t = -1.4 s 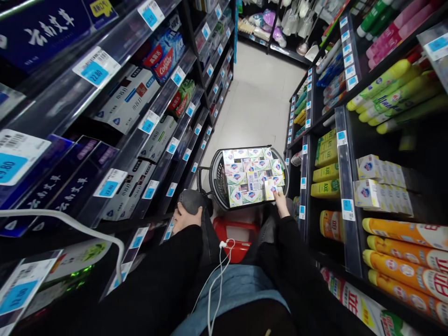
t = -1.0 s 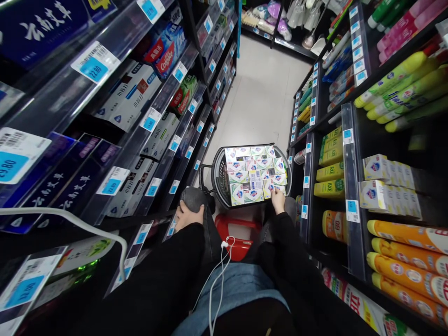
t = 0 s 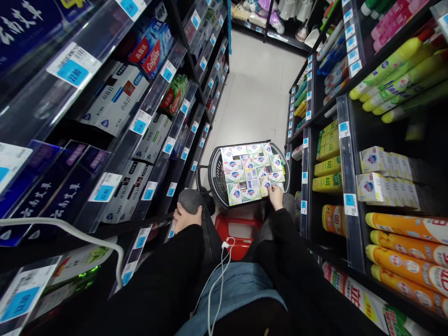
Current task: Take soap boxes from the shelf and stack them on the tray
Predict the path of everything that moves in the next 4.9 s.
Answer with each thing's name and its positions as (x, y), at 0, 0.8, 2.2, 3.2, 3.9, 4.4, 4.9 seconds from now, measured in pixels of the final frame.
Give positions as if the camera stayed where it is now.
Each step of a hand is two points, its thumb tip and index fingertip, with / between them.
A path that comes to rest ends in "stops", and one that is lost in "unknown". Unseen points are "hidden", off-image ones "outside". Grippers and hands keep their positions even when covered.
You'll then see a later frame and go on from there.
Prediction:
white and yellow soap box: (367, 187) (367, 181) (306, 182) (278, 186) (277, 189) (276, 191) (282, 197)
left hand: (200, 204)/(177, 203) (199, 202)/(177, 201) (200, 204)/(177, 203) (200, 205)/(177, 204) (200, 205)/(177, 205) (200, 206)/(177, 204) (233, 210)/(229, 193)
right hand: (269, 187)/(268, 185) (364, 178)/(375, 177) (305, 176)/(299, 175) (282, 192)/(277, 180) unknown

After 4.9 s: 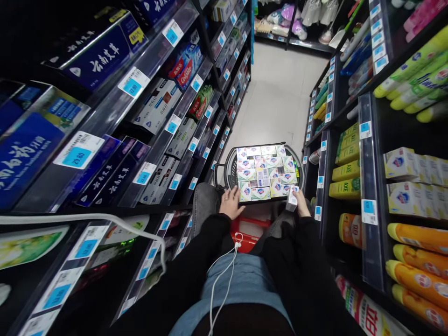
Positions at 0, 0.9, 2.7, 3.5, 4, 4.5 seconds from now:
white and yellow soap box: (293, 198) (289, 200) (290, 187) stops
white and yellow soap box: (400, 199) (400, 199) (400, 199) (378, 143) (339, 175) (317, 174)
left hand: (243, 205)/(240, 189) (272, 200)/(273, 177) (242, 200)/(233, 194) (213, 212)/(195, 205) unknown
right hand: (293, 192)/(292, 188) (288, 196)/(287, 189) (321, 173)/(329, 161) (386, 142)/(389, 134) (337, 168)/(328, 156) (329, 167)/(321, 158)

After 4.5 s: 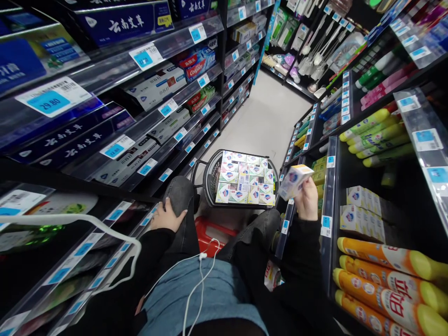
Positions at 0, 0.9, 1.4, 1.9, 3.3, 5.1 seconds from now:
white and yellow soap box: (295, 182) (255, 178) (267, 173) hidden hidden hidden
white and yellow soap box: (355, 196) (355, 196) (355, 196) (355, 191) (274, 184) (271, 187)
right hand: (304, 178)/(299, 172) (256, 176)/(255, 176) (270, 168)/(269, 168) (353, 186)/(354, 187) (274, 182)/(275, 181) (270, 199)/(270, 202)

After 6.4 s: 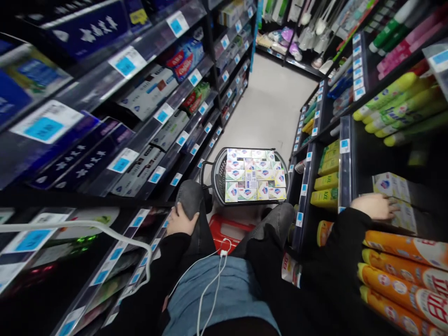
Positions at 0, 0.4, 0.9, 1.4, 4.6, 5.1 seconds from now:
white and yellow soap box: (378, 209) (305, 191) (234, 244) (242, 244) hidden (265, 151)
left hand: (196, 212)/(177, 204) (216, 213)/(210, 193) (231, 282)/(229, 239) (242, 288)/(236, 259) (195, 201)/(186, 187) (193, 202)/(185, 188)
right hand: (371, 189)/(376, 182) (318, 186)/(311, 182) (237, 244)/(238, 243) (245, 239)/(233, 234) unknown

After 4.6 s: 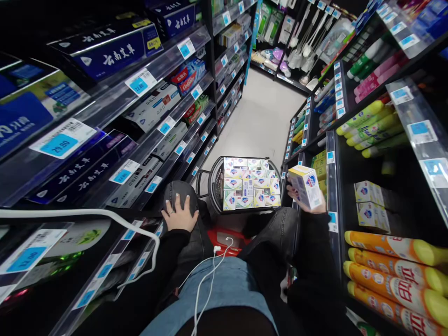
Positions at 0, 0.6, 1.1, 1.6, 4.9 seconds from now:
white and yellow soap box: hidden (263, 161) (249, 172) (248, 173) hidden
left hand: (197, 210)/(188, 196) (195, 211)/(187, 197) (193, 212)/(186, 198) (194, 213)/(186, 199) (228, 205)/(225, 210)

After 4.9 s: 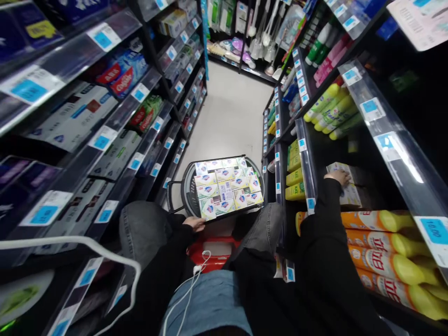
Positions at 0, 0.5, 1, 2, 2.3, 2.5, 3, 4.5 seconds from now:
white and yellow soap box: hidden (322, 165) (287, 164) (242, 163) (241, 163) (241, 163) (242, 163) (242, 159)
left hand: (208, 214)/(205, 221) (203, 221)/(198, 222) (203, 218)/(203, 215) (158, 225)/(127, 220) (180, 202)/(176, 194) (201, 184)/(196, 181) (199, 183)/(197, 176) unknown

